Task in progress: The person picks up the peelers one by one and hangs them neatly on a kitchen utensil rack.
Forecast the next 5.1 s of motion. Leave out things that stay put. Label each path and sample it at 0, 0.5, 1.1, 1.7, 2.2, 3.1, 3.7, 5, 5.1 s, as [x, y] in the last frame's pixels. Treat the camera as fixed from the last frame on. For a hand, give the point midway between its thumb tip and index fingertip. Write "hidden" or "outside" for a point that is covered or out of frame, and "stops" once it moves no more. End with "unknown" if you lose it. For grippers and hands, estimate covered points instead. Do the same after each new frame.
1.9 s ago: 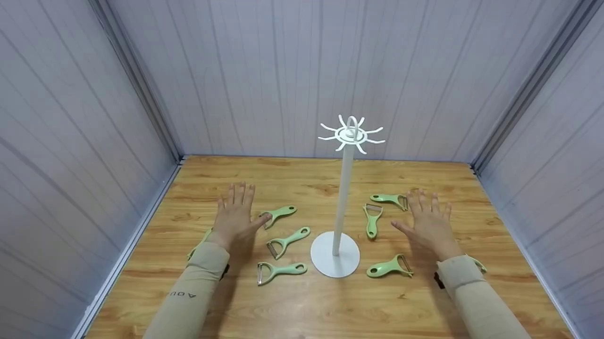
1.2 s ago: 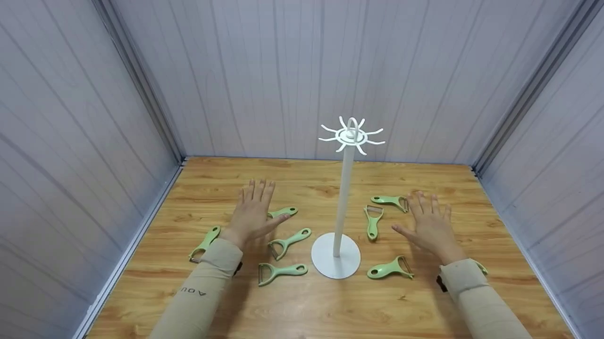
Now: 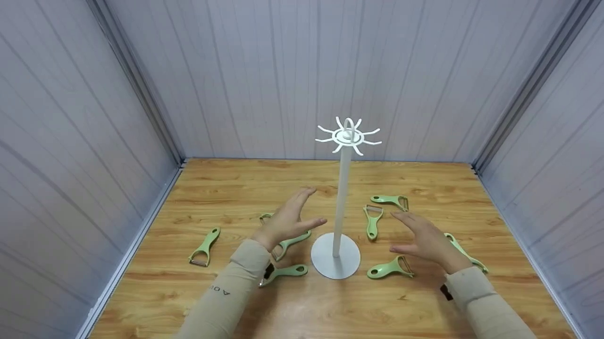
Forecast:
green vegetable peeler: [389, 269] [389, 269] [388, 269] [386, 268] [386, 249] [388, 222] [391, 203] [387, 179] [386, 177]
left hand: [319, 202] [332, 204] [342, 213] [341, 217] [342, 217] [343, 219] stops
right hand: [388, 229] [384, 245] [381, 266] [381, 268] [382, 249] [385, 223] [388, 205] [383, 180] [382, 180]

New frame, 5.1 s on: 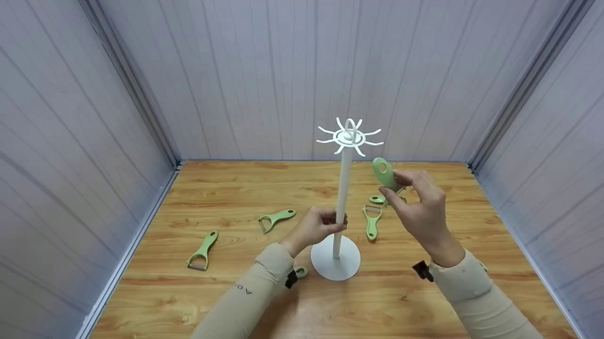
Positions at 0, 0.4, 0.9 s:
green vegetable peeler: [387, 178] [380, 175] [371, 170]
right hand: [383, 181] [376, 178] [366, 173]

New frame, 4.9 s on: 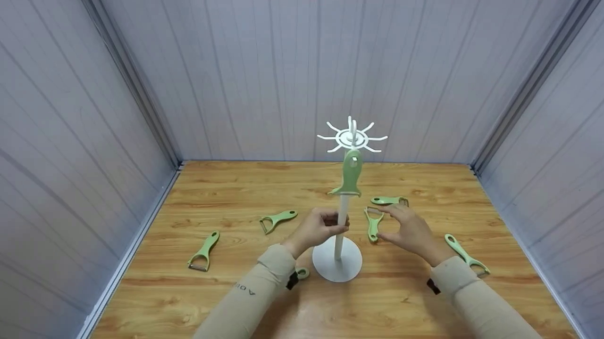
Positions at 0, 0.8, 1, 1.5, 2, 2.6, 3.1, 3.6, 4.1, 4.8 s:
green vegetable peeler: [373, 224] [373, 224] [373, 224] [373, 226] [372, 226] [373, 224] [374, 217] [376, 215] [375, 211] [378, 198]
right hand: [374, 220] [367, 225] [367, 227] [366, 229] [366, 233] [368, 227] [369, 217] [372, 214] [372, 208] [377, 193]

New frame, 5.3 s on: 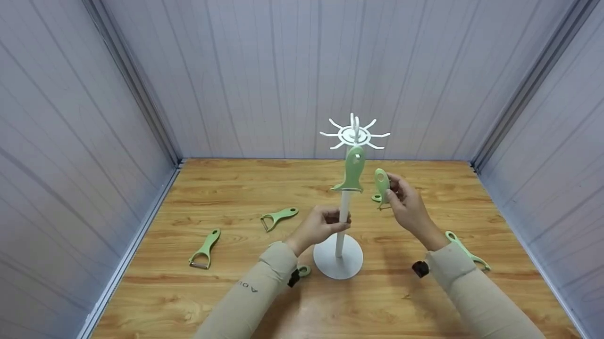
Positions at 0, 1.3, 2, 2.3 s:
green vegetable peeler: [383, 186] [394, 173] [395, 163] [385, 161]
right hand: [382, 181] [389, 170] [390, 159] [381, 156]

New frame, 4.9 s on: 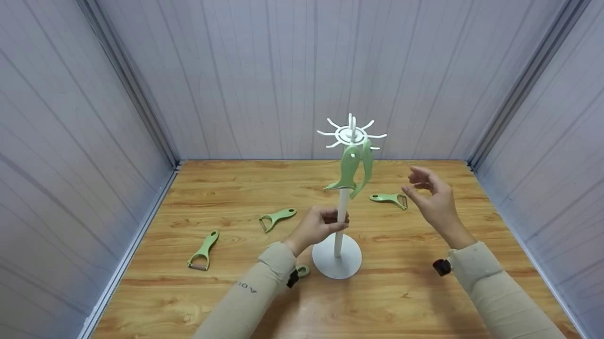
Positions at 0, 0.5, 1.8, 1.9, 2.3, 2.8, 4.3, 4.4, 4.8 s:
green vegetable peeler: hidden [459, 249] [459, 249] [459, 249] [459, 249] [461, 251] [438, 221] [435, 218] [422, 208]
right hand: [403, 177] [411, 181] [435, 213] [436, 216] [442, 228] [448, 238] [431, 216] [428, 214] [416, 204]

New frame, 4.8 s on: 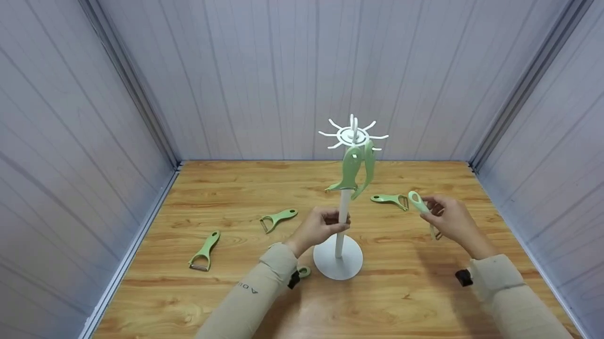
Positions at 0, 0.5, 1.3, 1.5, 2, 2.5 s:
green vegetable peeler: [424, 209] [414, 201] [413, 191] [413, 187] [406, 174] [401, 158]
right hand: [418, 205] [407, 197] [406, 187] [405, 182] [400, 169] [395, 153]

